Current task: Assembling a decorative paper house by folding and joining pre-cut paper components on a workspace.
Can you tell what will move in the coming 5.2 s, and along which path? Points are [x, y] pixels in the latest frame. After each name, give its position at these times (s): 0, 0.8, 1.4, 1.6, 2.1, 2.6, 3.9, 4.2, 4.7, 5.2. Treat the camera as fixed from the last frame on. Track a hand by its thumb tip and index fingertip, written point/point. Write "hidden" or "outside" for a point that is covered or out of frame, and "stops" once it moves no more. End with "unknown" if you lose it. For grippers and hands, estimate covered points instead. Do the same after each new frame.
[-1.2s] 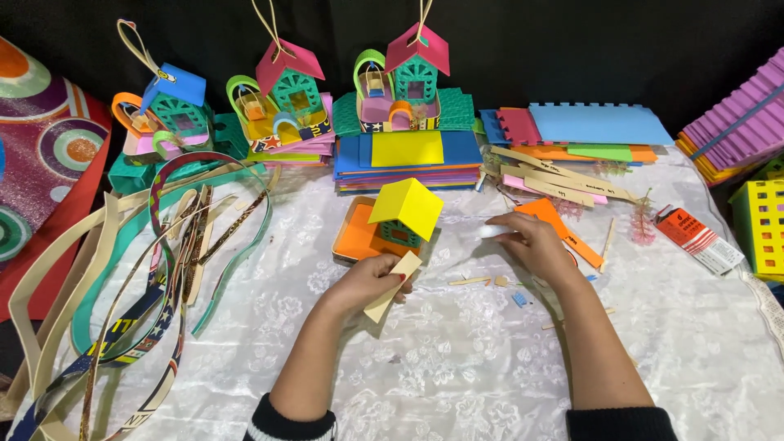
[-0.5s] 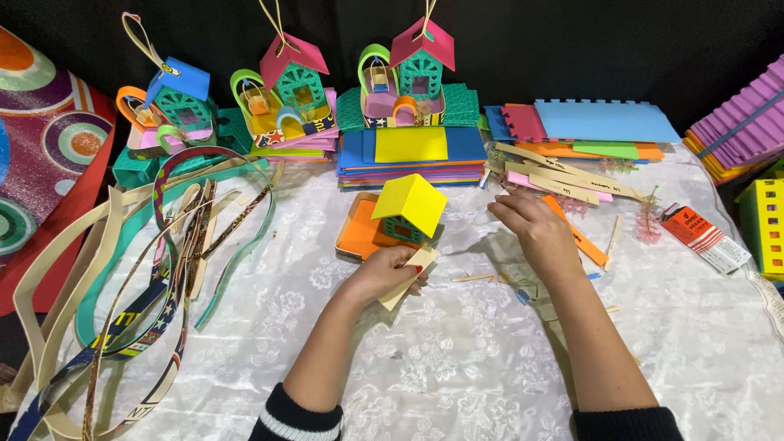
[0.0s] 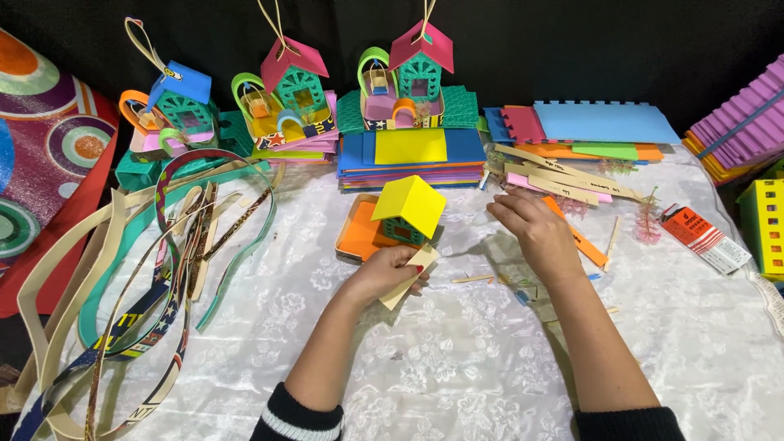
paper house with yellow roof and orange base: [397, 220] [397, 220] [397, 220] [397, 220] [397, 220] [397, 220] [402, 222] [406, 219] [410, 217] [413, 216]
beige paper strip: [408, 278] [406, 273] [406, 272] [407, 274] [408, 276] [418, 257] [446, 272] [445, 277] [448, 270] [449, 268]
small white glue bottle: hidden hidden hidden [508, 212] [487, 187] stops
left hand: [421, 271]/[424, 257] [418, 268]/[422, 257] [419, 268]/[422, 258] [419, 270]/[422, 258] [417, 270]/[420, 257] [417, 268]/[422, 251] [354, 272]/[367, 240] [367, 263]/[371, 257] [374, 263]/[377, 259] [380, 265]/[383, 260]
right hand: [511, 215]/[494, 211] [502, 225]/[496, 213] [506, 224]/[497, 213] [519, 217]/[509, 205] [482, 203]/[492, 186] [448, 262]/[452, 257] [444, 252]/[445, 254] [442, 246]/[441, 249] [447, 240]/[447, 243] [444, 238]/[447, 240]

